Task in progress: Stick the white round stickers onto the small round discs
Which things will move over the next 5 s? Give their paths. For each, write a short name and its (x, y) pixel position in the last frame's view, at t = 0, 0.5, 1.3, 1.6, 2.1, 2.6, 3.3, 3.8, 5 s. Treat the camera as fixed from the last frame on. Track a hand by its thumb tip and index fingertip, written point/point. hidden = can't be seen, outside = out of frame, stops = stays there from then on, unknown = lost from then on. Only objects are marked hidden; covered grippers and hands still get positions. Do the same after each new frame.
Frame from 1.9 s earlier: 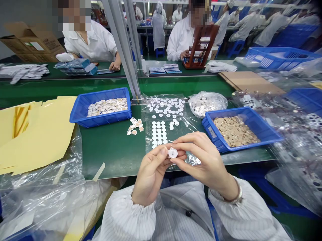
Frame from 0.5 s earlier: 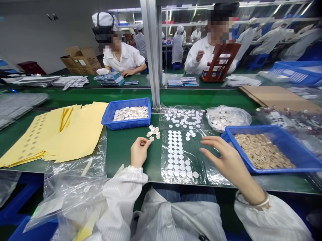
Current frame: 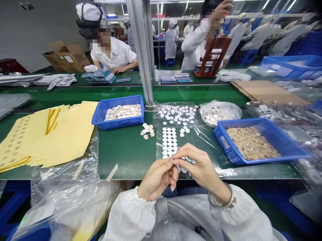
small round disc: (155, 150) (177, 165) (177, 162) (178, 162) (180, 163) (178, 161) (180, 164) (171, 156) (183, 154)
left hand: (177, 158)/(179, 168) (177, 163)/(181, 155) (180, 166)/(180, 155) (181, 165)/(181, 155) (183, 167)/(182, 156) (182, 166)/(181, 155) (185, 168)/(183, 158) (171, 158)/(172, 150) (180, 155)/(183, 150)
right hand: (174, 161)/(171, 160) (177, 160)/(170, 158) (182, 160)/(180, 162) (184, 161)/(181, 163) (185, 161)/(183, 163) (183, 164)/(182, 165) (185, 160)/(186, 163) (238, 139)/(238, 138) (190, 175)/(188, 178)

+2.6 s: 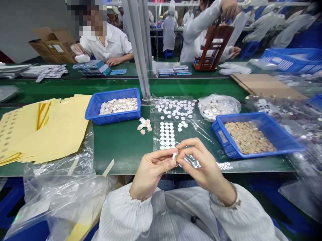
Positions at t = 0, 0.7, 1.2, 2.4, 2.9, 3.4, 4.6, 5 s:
small round disc: (175, 157) (177, 160) (167, 151) (180, 149) (179, 147) (185, 157) (188, 159) (183, 156)
white round sticker: hidden hidden hidden (180, 168) (177, 171) (192, 160) (188, 160) (184, 156)
left hand: (178, 161)/(178, 151) (182, 164)/(180, 153) (167, 153)/(168, 145) (177, 150)/(180, 145) (176, 148)/(179, 140) (185, 158)/(186, 148) (186, 160)/(190, 148) (189, 157)/(189, 149)
right hand: (180, 159)/(179, 160) (182, 156)/(183, 159) (235, 134)/(236, 133) (186, 170)/(185, 173) (179, 175)/(178, 167) (192, 163)/(194, 157) (187, 162)/(189, 155) (187, 159)/(186, 155)

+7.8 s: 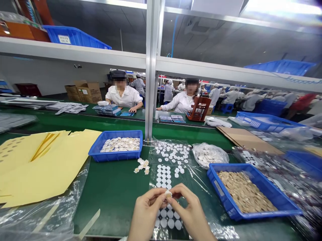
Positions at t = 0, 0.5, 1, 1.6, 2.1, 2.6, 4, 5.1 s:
left hand: (170, 192)/(170, 193) (171, 195)/(170, 203) (168, 190)/(172, 193) (172, 199)/(170, 203) (174, 205)/(173, 188) (170, 201)/(171, 189) (169, 197)/(172, 192) (169, 200)/(170, 192)
right hand: (169, 196)/(168, 199) (171, 193)/(166, 192) (170, 192)/(169, 192) (169, 192)/(170, 190) (171, 194)/(171, 192) (168, 196)/(171, 194) (171, 194)/(172, 196) (171, 193)/(172, 191)

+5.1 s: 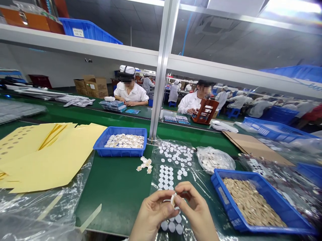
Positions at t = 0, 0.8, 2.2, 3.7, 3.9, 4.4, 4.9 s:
small round disc: (174, 200) (173, 204) (179, 210) (182, 213) (176, 200) (169, 195) (170, 196)
left hand: (175, 204)/(175, 195) (175, 206)/(174, 196) (183, 219)/(180, 204) (187, 218)/(184, 205) (178, 202)/(176, 194) (166, 195)/(167, 190) (170, 197)/(170, 194)
right hand: (176, 196)/(177, 195) (177, 204)/(177, 206) (184, 207)/(181, 210) (186, 209)/(188, 214) (195, 212)/(197, 217) (243, 192)/(242, 193) (186, 173)/(187, 172)

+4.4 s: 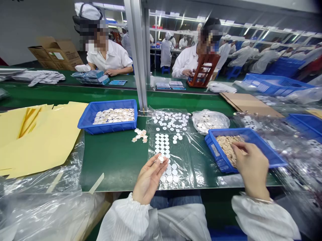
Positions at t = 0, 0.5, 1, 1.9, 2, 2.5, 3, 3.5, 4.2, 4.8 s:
small round disc: (162, 159) (164, 159) (159, 152) (163, 154) (161, 153) (162, 152) (156, 155) (155, 155) (152, 159) (154, 159)
white round sticker: (180, 138) (181, 136) (166, 163) (157, 175) (156, 174) (165, 171) (165, 173) (164, 172) (177, 123) hidden
left hand: (159, 159)/(160, 154) (163, 160)/(163, 157) (158, 152)/(159, 150) (161, 154)/(161, 151) (158, 152)/(160, 149) (159, 151)/(160, 148) (151, 155)/(154, 150) (152, 153)/(153, 149) (150, 161)/(151, 156) (152, 161)/(153, 157)
right hand: (232, 145)/(230, 146) (179, 138)/(181, 137) (168, 165)/(167, 161) (158, 177)/(158, 178) (160, 175)/(159, 178) (169, 178)/(168, 168) (167, 179)/(168, 175) (166, 179)/(167, 175) (177, 124)/(179, 124) (180, 139)/(181, 139)

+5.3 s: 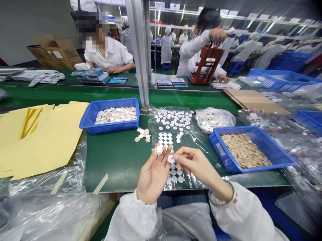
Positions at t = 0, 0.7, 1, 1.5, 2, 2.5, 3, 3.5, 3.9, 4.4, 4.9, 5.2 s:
small round disc: (159, 150) (164, 150) (161, 150) (161, 150) (161, 147) (158, 148) (151, 151) stops
white round sticker: (172, 158) (171, 174) (171, 174) (171, 174) (170, 171) (168, 166) (174, 127) hidden hidden hidden hidden hidden
left hand: (157, 151)/(158, 146) (159, 148)/(161, 144) (158, 149)/(158, 145) (156, 149)/(159, 146) (155, 147)/(159, 143) (154, 147)/(156, 144) (150, 151)/(150, 147) stops
right hand: (173, 154)/(175, 161) (176, 179)/(171, 163) (173, 179)/(169, 169) (173, 178)/(170, 169) (171, 177)/(168, 166) (170, 167)/(169, 162) (174, 128)/(175, 126) (180, 135)/(178, 135) (176, 133)/(175, 139) (175, 135)/(180, 145) (177, 137)/(183, 147) (178, 137)/(183, 147)

